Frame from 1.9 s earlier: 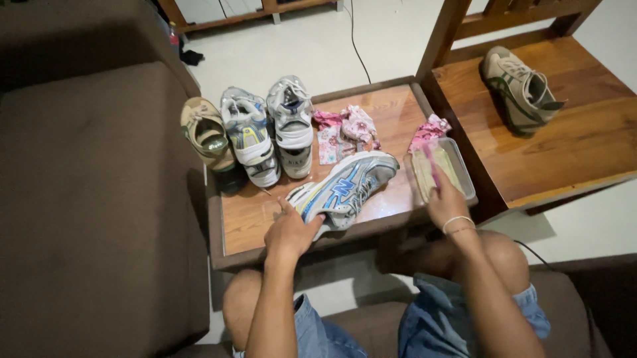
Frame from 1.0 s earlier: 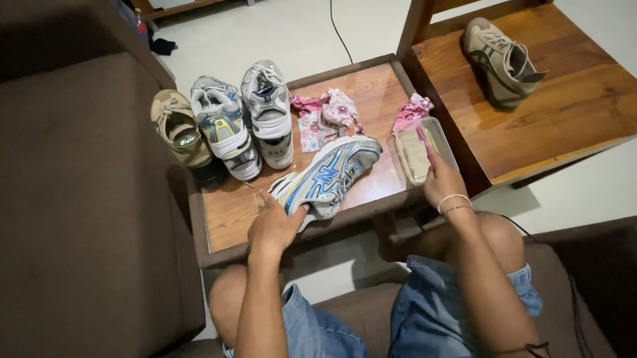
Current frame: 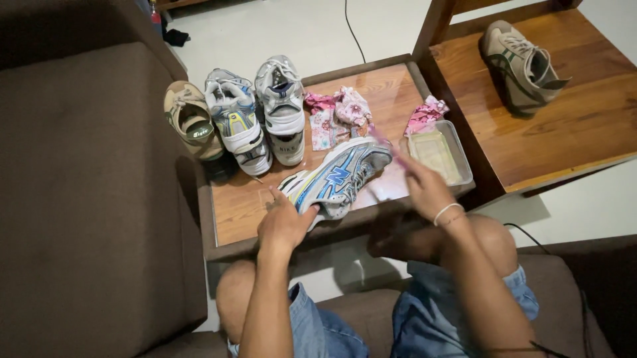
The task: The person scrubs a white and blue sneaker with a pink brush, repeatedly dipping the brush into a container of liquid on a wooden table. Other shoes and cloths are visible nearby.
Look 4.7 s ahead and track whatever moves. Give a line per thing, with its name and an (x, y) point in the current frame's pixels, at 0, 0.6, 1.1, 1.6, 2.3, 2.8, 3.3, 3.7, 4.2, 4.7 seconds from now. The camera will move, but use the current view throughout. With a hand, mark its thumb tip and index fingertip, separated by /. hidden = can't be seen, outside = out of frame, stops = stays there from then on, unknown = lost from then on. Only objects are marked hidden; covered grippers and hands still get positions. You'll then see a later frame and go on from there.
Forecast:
pink toothbrush: (389, 148) (443, 161) (363, 161) (355, 171) (429, 140) (412, 159) (340, 186) (334, 188) (364, 161) (434, 149)
right hand: (407, 178)/(393, 154) (451, 182)/(443, 159) (379, 188)/(360, 159) (377, 193)/(359, 175) (432, 167)/(427, 141) (417, 182)/(410, 155) (360, 211)/(346, 202) (360, 212)/(338, 190) (382, 186)/(367, 162) (436, 181)/(434, 150)

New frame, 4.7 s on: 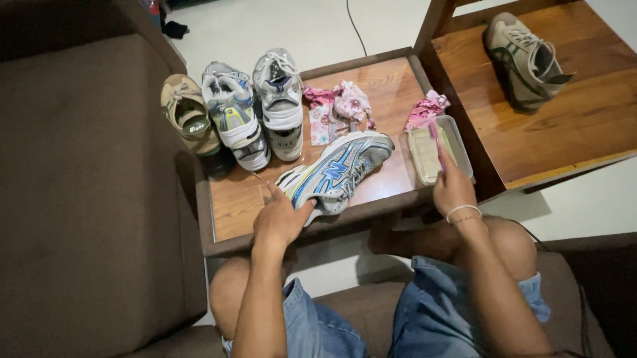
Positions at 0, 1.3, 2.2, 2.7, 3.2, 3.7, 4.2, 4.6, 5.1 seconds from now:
pink toothbrush: (438, 143) (363, 158) (343, 183) (363, 157) (352, 169) (338, 186) (359, 153) (354, 163) (438, 150)
right hand: (440, 175)/(438, 144) (381, 184)/(367, 166) (369, 201)/(348, 185) (384, 180)/(368, 161) (376, 191)/(358, 173) (366, 205)/(345, 186) (379, 179)/(365, 161) (372, 186)/(361, 178) (446, 180)/(439, 152)

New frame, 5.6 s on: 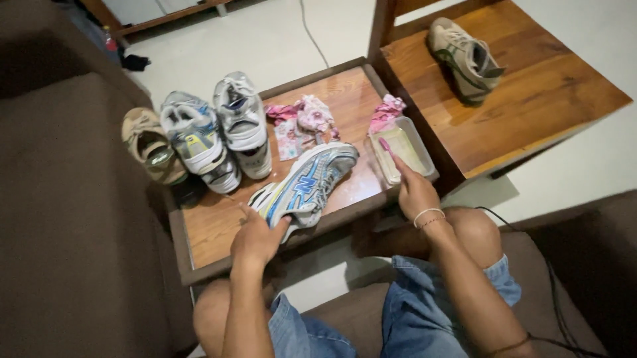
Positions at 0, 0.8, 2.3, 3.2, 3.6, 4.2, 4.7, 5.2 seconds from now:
pink toothbrush: (391, 154) (334, 163) (314, 184) (401, 164) (301, 213) (338, 169) (320, 192) (383, 153)
right hand: (404, 181)/(393, 156) (357, 192)/(340, 168) (337, 206)/(319, 186) (409, 188)/(400, 164) (328, 231)/(304, 215) (355, 196)/(347, 183) (345, 212)/(335, 199) (391, 182)/(386, 165)

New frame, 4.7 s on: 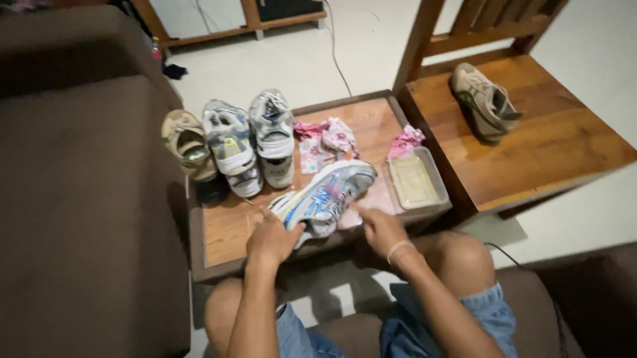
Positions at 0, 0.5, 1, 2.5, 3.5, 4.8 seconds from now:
pink toothbrush: (340, 202) (404, 171) (421, 181) (346, 180) (355, 181) (356, 177)
left hand: (301, 225)/(260, 209) (304, 223)/(263, 208) (302, 224)/(258, 206) (299, 244)/(254, 209) (297, 241)/(259, 212) (293, 238)/(259, 211)
right hand: (363, 224)/(354, 211) (410, 199)/(406, 183) (430, 209)/(421, 180) (363, 206)/(349, 187) (370, 207)/(358, 189) (368, 201)/(359, 182)

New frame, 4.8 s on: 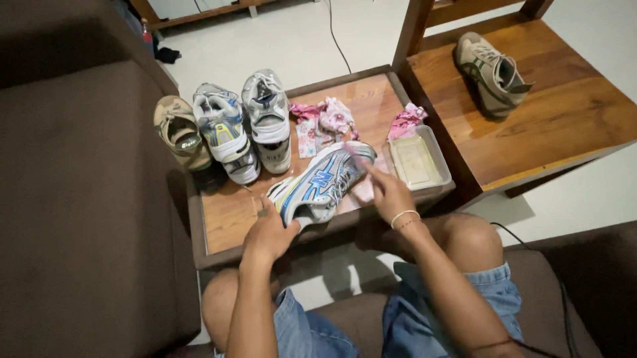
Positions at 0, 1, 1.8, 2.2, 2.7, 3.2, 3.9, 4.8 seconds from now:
pink toothbrush: (360, 160) (422, 169) (347, 174) (360, 162) (313, 199) (336, 171) (343, 166) (341, 184)
right hand: (373, 184)/(364, 166) (430, 196)/(422, 172) (365, 199)/(354, 190) (379, 192)/(363, 169) (343, 220)/(321, 205) (353, 198)/(338, 178) (360, 194)/(346, 171) (357, 207)/(349, 198)

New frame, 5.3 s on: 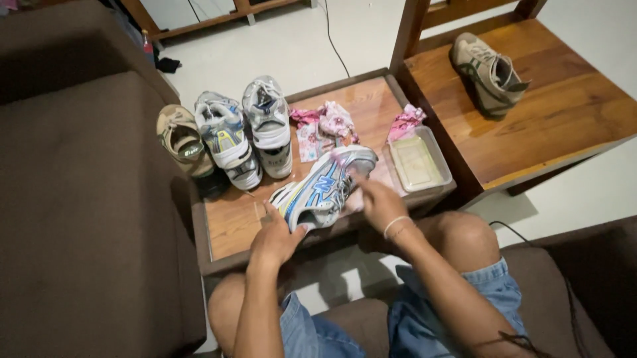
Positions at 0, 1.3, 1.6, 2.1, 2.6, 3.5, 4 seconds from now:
pink toothbrush: (347, 169) (349, 167) (341, 177) (416, 148) (421, 175) (343, 182) (333, 190)
white and blue sneaker: (324, 186) (319, 185) (318, 186) (324, 191) (323, 190) (313, 192) (307, 192)
left hand: (304, 227)/(265, 203) (299, 225)/(261, 203) (298, 224)/(260, 203) (303, 228)/(260, 204) (302, 228)/(260, 203) (292, 230)/(255, 207) (288, 231)/(250, 206)
right hand: (364, 194)/(355, 183) (366, 193)/(354, 177) (359, 199)/(351, 191) (420, 179)/(418, 154) (430, 202)/(422, 176) (361, 207)/(354, 198) (349, 207)/(339, 199)

